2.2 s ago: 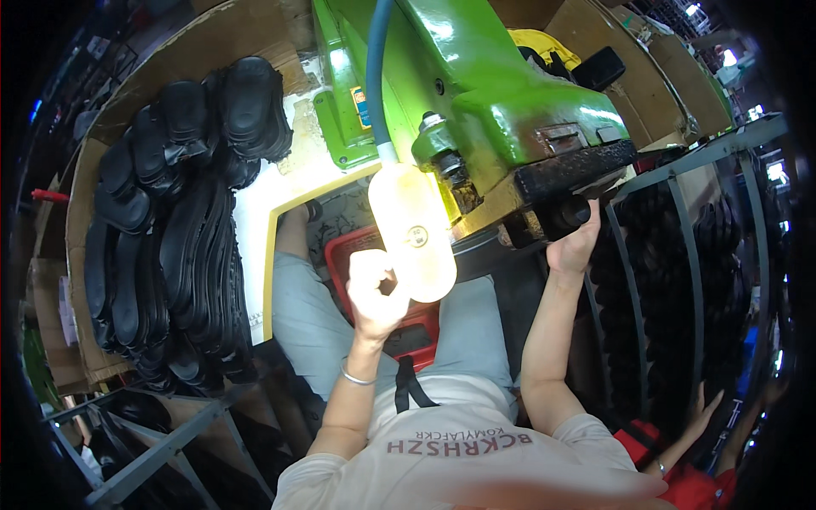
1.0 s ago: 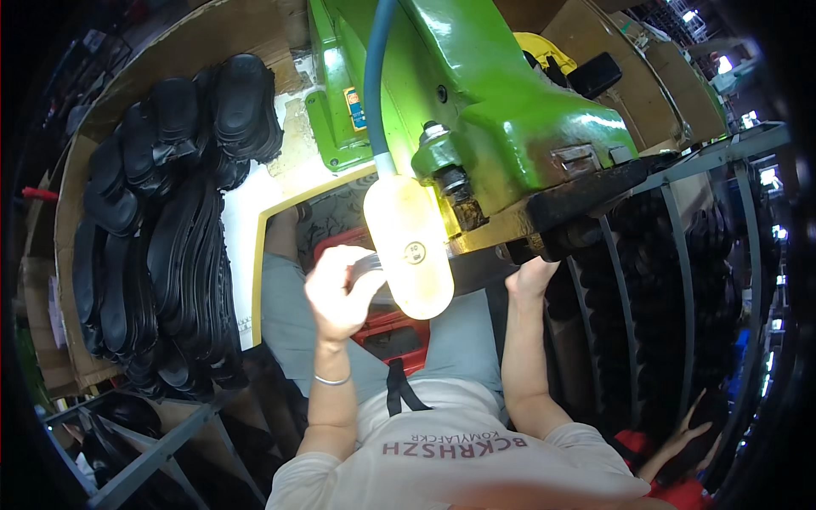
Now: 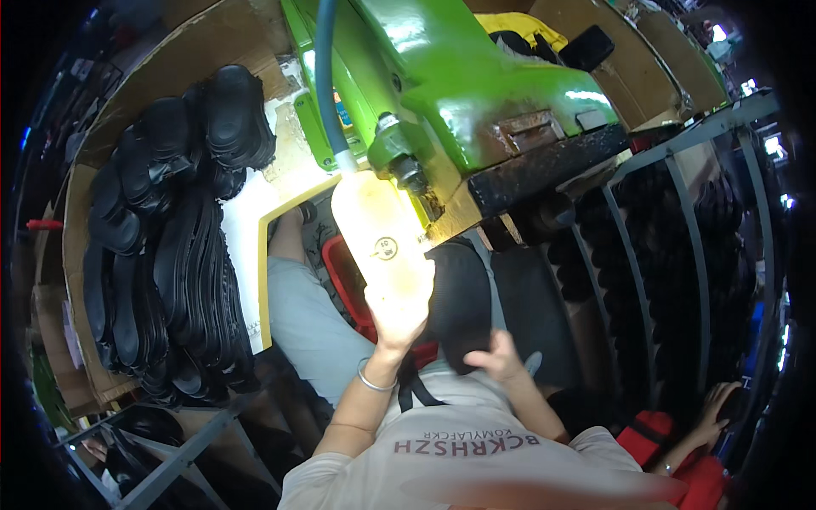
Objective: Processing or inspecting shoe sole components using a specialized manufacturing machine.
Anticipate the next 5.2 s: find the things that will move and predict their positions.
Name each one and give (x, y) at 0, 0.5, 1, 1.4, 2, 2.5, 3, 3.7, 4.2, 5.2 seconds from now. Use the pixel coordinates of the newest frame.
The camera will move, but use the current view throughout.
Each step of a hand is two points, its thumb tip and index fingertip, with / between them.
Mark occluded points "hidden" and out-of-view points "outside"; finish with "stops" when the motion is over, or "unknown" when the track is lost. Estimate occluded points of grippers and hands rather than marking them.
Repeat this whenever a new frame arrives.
black rubber shoe sole: (459, 303) (484, 299) (468, 275) (465, 298) (486, 285) (424, 285) (437, 308) (471, 263) (385, 294) (440, 312)
left hand: (425, 269)/(415, 256) (448, 251)/(444, 253) (398, 282)/(387, 264) (451, 247)/(444, 238) (428, 283)/(410, 261) (363, 292)/(351, 276) (422, 340)/(412, 334) (407, 266)/(380, 264) (342, 307)/(324, 296) (420, 274)/(414, 271)
right hand: (467, 361)/(462, 331) (494, 340)/(492, 315) (517, 271)/(519, 254) (446, 349)/(438, 333) (536, 305)/(536, 280) (487, 239)/(485, 218) (437, 265)/(438, 227) (551, 215)/(551, 221) (453, 277)/(452, 267) (458, 249)/(466, 249)

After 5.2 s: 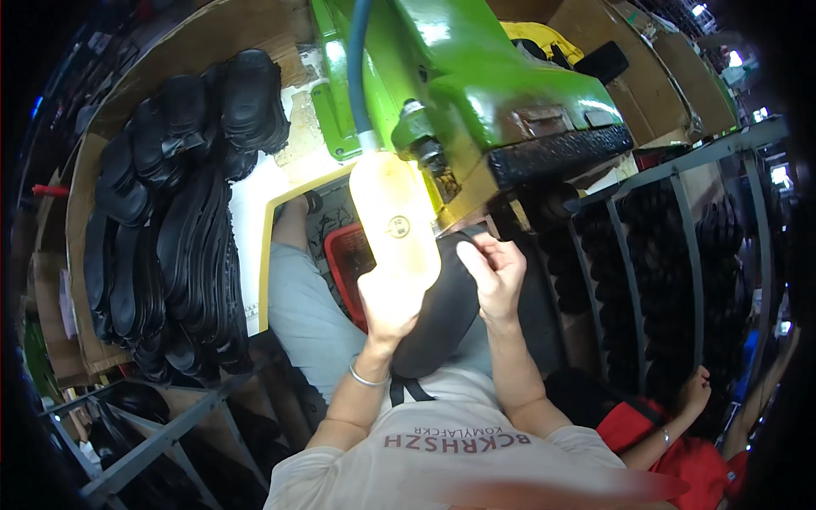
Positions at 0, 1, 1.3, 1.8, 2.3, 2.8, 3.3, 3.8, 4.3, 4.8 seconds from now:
black rubber shoe sole: (440, 306) (634, 172) (611, 163) (539, 73) hidden hidden hidden hidden hidden hidden
black rubber shoe sole: (252, 96) hidden hidden hidden (241, 86) (330, 276) (477, 281) (492, 272) (435, 265) (452, 257)
left hand: (423, 267)/(417, 264) (405, 293)/(402, 287) (345, 292)/(341, 288) (340, 279)/(328, 271) (262, 119)/(231, 106) (336, 312)/(295, 281) (483, 254)/(480, 243) (447, 260)/(439, 250) (373, 273)/(365, 257) (390, 268)/(377, 247)
right hand: (462, 246)/(470, 246) (617, 203)/(636, 196) (607, 185)/(615, 182) (567, 115)/(561, 98) (523, 89)/(511, 83) (449, 235)/(422, 244) (471, 331)/(464, 303) (543, 288)/(544, 264) (505, 219)/(509, 200) (517, 213)/(530, 195)

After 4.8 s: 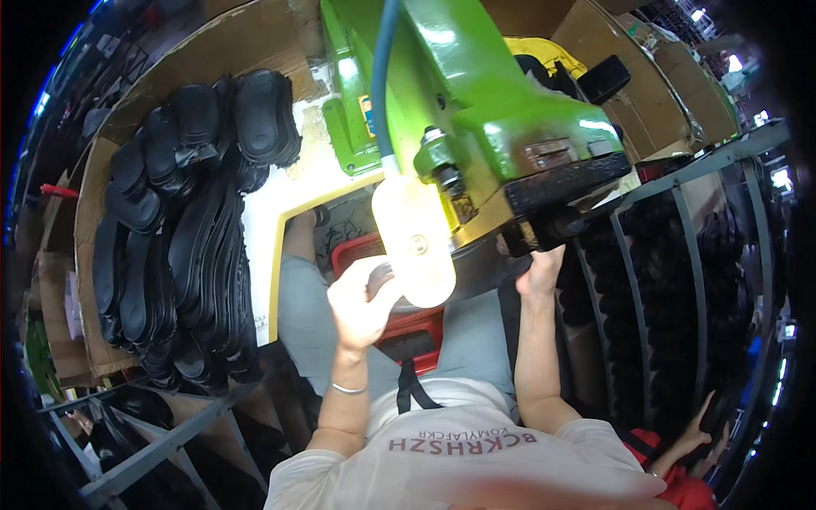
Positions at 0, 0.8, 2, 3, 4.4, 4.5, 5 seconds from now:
black rubber shoe sole: (462, 272) (463, 305) (424, 310) (683, 198) (621, 170) stops
left hand: (401, 282)/(389, 262) (454, 266)/(452, 256) (401, 337)/(390, 322) (450, 288)/(449, 281) (495, 125)/(460, 100) (502, 118)/(461, 95) (494, 122)/(453, 97)
right hand: (523, 229)/(536, 211) (460, 303)/(468, 276) (439, 271)/(454, 215) (683, 252)/(705, 257) (571, 109)/(577, 106) (568, 107)/(573, 104) (618, 135)/(637, 135)

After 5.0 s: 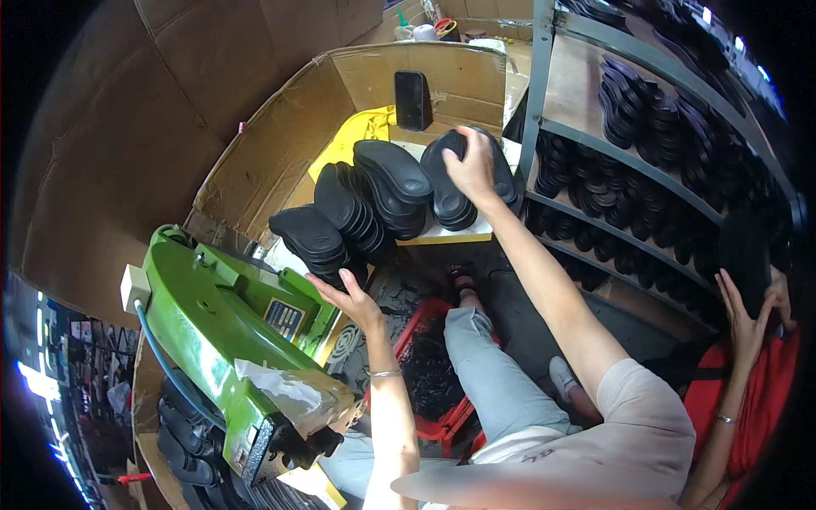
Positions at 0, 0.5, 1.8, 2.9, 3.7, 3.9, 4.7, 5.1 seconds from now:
black rubber shoe sole: (220, 376) (220, 376) (220, 376) (447, 404) (423, 397) (410, 415) (415, 397) (420, 425)
left hand: (342, 270)/(307, 275) (415, 282)/(381, 269) (298, 396)/(290, 394) (423, 414)/(411, 400) (385, 434)/(369, 414) (369, 452)/(356, 440) (380, 427)/(366, 424) (391, 475)/(378, 468)
right hand: (447, 150)/(462, 129) (437, 174)/(435, 164) (427, 196)/(390, 166) (480, 429)/(466, 404) (459, 340)/(449, 302) (433, 368)/(423, 334) (454, 318)/(460, 275) (402, 402)/(395, 376)

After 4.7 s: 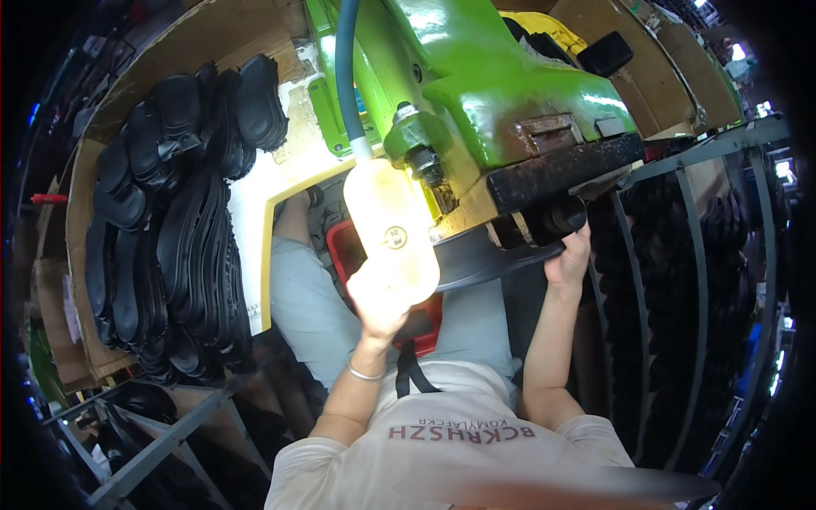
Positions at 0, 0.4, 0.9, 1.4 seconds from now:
black rubber shoe sole: (474, 258) (427, 289) (452, 301) (508, 277)
left hand: (419, 262)/(405, 249) (362, 325)/(350, 308) (430, 256)/(422, 256) (435, 272)/(429, 263)
right hand: (553, 219)/(568, 193) (473, 251)/(483, 222) (451, 340)/(445, 311) (576, 252)/(572, 241)

